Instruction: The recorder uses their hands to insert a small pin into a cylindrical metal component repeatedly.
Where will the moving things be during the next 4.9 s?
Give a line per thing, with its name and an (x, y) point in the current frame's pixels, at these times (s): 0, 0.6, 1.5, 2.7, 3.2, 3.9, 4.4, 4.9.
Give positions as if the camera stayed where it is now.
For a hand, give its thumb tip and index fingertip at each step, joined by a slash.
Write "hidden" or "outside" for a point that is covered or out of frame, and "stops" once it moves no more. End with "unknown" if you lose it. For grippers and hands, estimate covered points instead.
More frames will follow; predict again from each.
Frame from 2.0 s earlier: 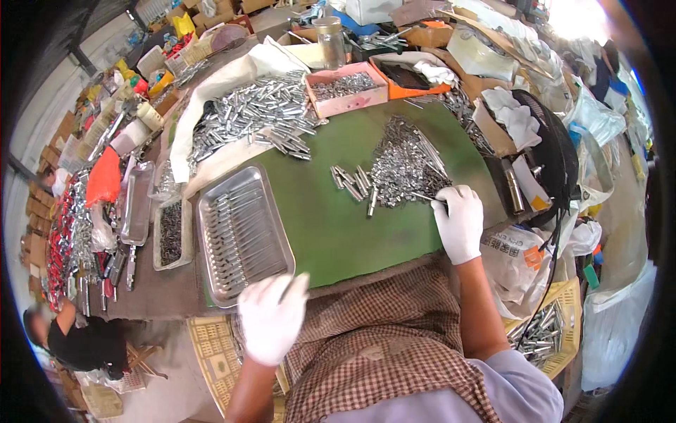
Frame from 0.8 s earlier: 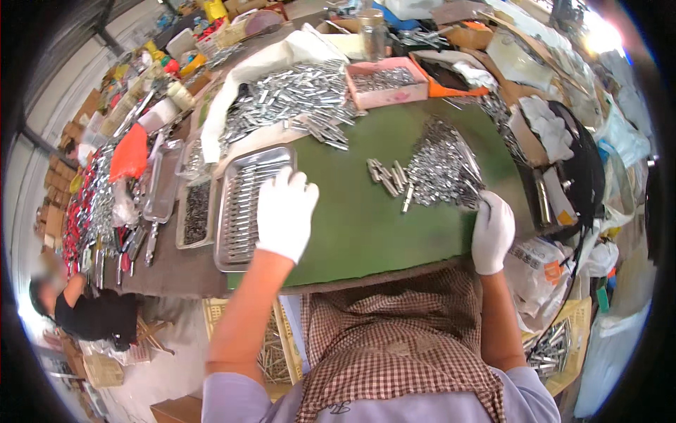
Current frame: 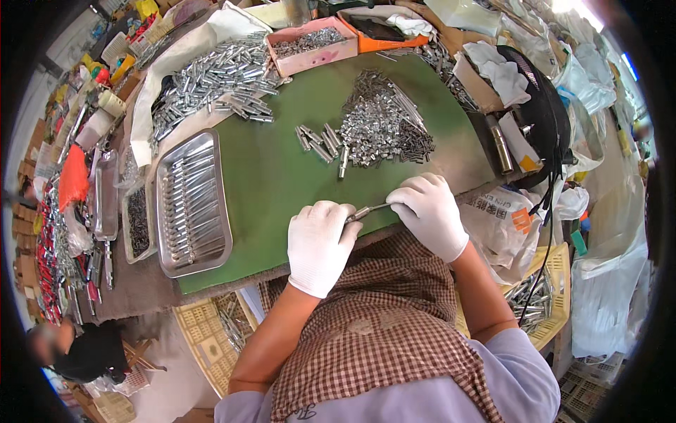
thick steel cylinder tool: (500, 145) (500, 145) (500, 145) hidden (425, 181) (486, 153) (503, 150) (503, 150)
thin metal rod: (379, 206) (378, 205) (384, 198) (391, 193) (390, 192) (392, 193) (343, 215) (218, 247)
cylindrical metal sleeve: (357, 215) (361, 214) (362, 213) (360, 211) (362, 210) (368, 210) (268, 237) (194, 256)
left hand: (355, 225)/(349, 215) (352, 225)/(348, 218) (354, 224)/(351, 216) (354, 218)/(348, 214) (357, 214)/(350, 212) (365, 219)/(360, 207) (311, 228)/(305, 223) (191, 256)/(189, 245)
right hand: (397, 205)/(393, 201) (395, 200)/(392, 198) (405, 189)/(402, 184) (484, 148)/(488, 123) (426, 200)/(434, 161) (479, 166)/(494, 146) (428, 115)/(434, 112) (441, 118)/(438, 109)

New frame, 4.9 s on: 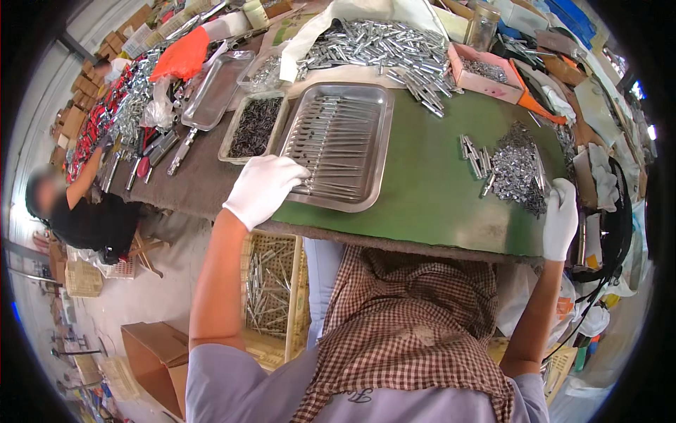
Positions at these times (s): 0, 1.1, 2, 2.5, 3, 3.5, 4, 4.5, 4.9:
thin metal rod: hidden (514, 206) (512, 209) (498, 228) (501, 236) (507, 234) (508, 234) (505, 233) (502, 233)
handful of metal sleeves: (423, 91) (417, 85) (440, 136) (440, 158) stops
left hand: (299, 187)/(300, 176) (436, 97)/(419, 78) (471, 180)/(468, 177) (462, 239)/(461, 231) (471, 240)/(474, 235) stops
right hand: (555, 192)/(555, 183) (521, 225)/(525, 214) (517, 228)/(524, 214) (513, 238)/(514, 233) (514, 238)/(514, 236) (540, 228)/(541, 224) (541, 216)/(545, 213) (495, 237)/(496, 231) (514, 241)/(515, 218)

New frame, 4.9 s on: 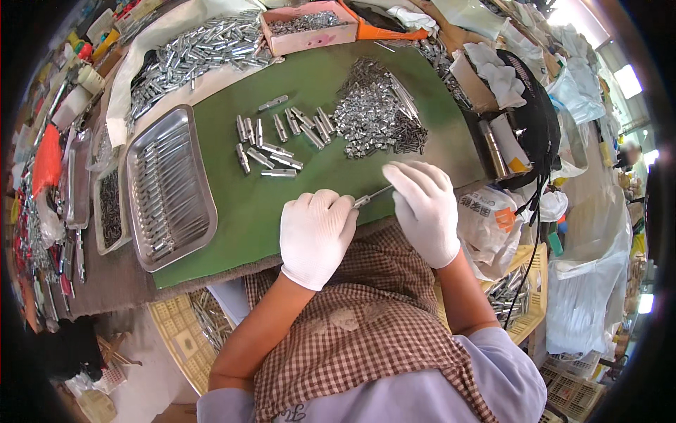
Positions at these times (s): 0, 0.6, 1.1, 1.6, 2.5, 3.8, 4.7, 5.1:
thin metal rod: (381, 190) (384, 179) (278, 208) (197, 234) hidden hidden hidden hidden
thin metal rod: hidden hidden hidden (423, 76) (368, 202) (381, 192) hidden hidden
left hand: (349, 214)/(348, 205) (359, 207)/(357, 200) (238, 205)/(231, 199) (158, 237)/(160, 232) (343, 215)/(342, 204) (340, 216)/(339, 209) (341, 215)/(338, 211) (339, 215)/(333, 209)
right hand: (399, 193)/(384, 172) (445, 164)/(437, 149) (418, 89)/(422, 87) (443, 95)/(442, 94) (383, 200)/(378, 197) (428, 138)/(429, 135) (355, 204)/(353, 197) (351, 205)/(351, 200)

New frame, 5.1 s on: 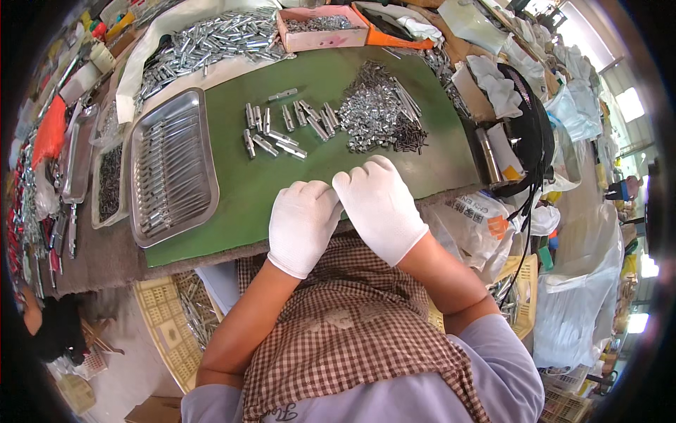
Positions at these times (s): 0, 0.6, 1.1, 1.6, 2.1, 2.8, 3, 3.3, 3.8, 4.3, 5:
thick steel cylinder tool: (488, 155) (488, 155) (488, 155) (488, 155) (488, 155) (488, 155) (483, 148) (475, 138) (370, 195) (425, 172) (484, 147)
thin metal rod: hidden (366, 189) (360, 186) hidden hidden hidden (372, 174) (373, 174) (382, 167) (374, 171) (193, 215)
left hand: (337, 207)/(332, 201) (343, 205)/(340, 191) (336, 195)/(337, 187) (337, 197)/(339, 187) (337, 197)/(336, 185) (331, 197)/(332, 186) (332, 198)/(331, 188) (334, 198)/(335, 187) (338, 196)/(336, 186) (351, 193)/(351, 183) (160, 199)/(158, 197)
right hand: (349, 197)/(350, 192) (378, 191)/(368, 181) (365, 190)/(367, 184) (359, 186)/(360, 181) (359, 188)/(360, 182) (361, 183)/(360, 176) (464, 148)/(474, 129) (466, 152)/(483, 129) (374, 220)/(379, 178) (449, 117)/(453, 105) (419, 120)/(415, 109)

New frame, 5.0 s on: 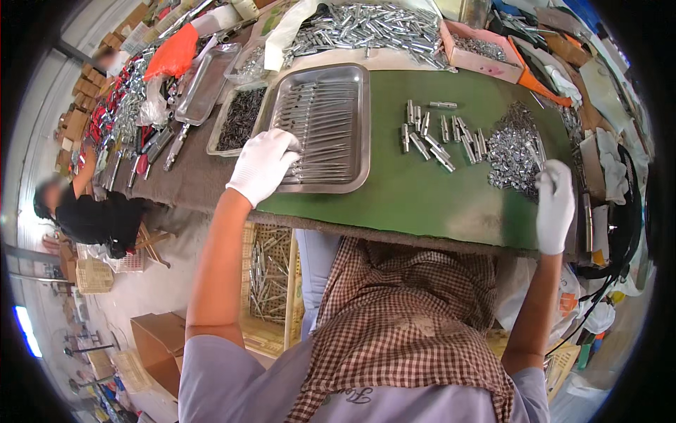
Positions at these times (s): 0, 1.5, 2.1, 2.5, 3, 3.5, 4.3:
thick steel cylinder tool: (587, 222) (587, 222) (587, 222) (587, 222) (587, 222) (587, 212) (514, 236)
thin metal rod: hidden (484, 221) (499, 218) (495, 218) (499, 218) (504, 218) (492, 214)
left hand: (293, 152)/(291, 150) (452, 223)/(456, 215) (458, 219)/(461, 213) (463, 221)/(465, 213) stops
right hand: (547, 175)/(546, 163) (499, 225)/(499, 222) (549, 206)/(550, 204) (510, 219)/(518, 206) (482, 222)/(483, 213) (581, 229)/(596, 211) (492, 254)/(527, 218)

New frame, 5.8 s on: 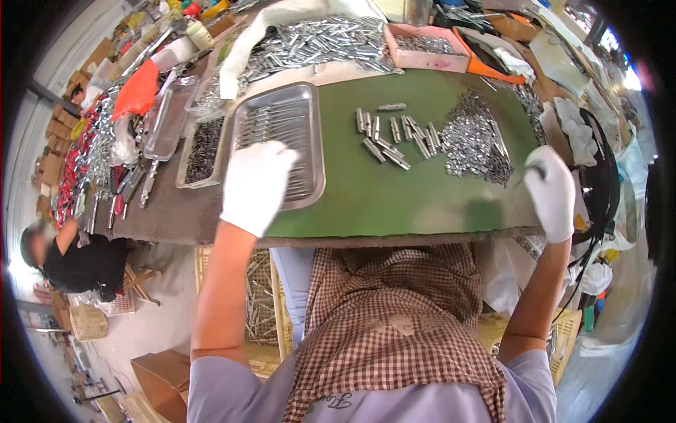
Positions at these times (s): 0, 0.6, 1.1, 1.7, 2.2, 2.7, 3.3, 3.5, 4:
cylindrical metal sleeve: hidden (402, 182) (432, 212) (432, 212) (434, 212) (436, 212) (438, 211) (438, 210) hidden
left hand: (284, 166)/(291, 161) (393, 187)/(399, 178) (421, 217)/(423, 209) stops
right hand: (533, 173)/(531, 165) (470, 216)/(463, 206) (457, 215)/(456, 211) (461, 205)/(463, 203) (500, 166)/(502, 165) (485, 190)/(482, 184) (478, 192)/(474, 189) (453, 208)/(448, 202) (442, 216)/(440, 203)

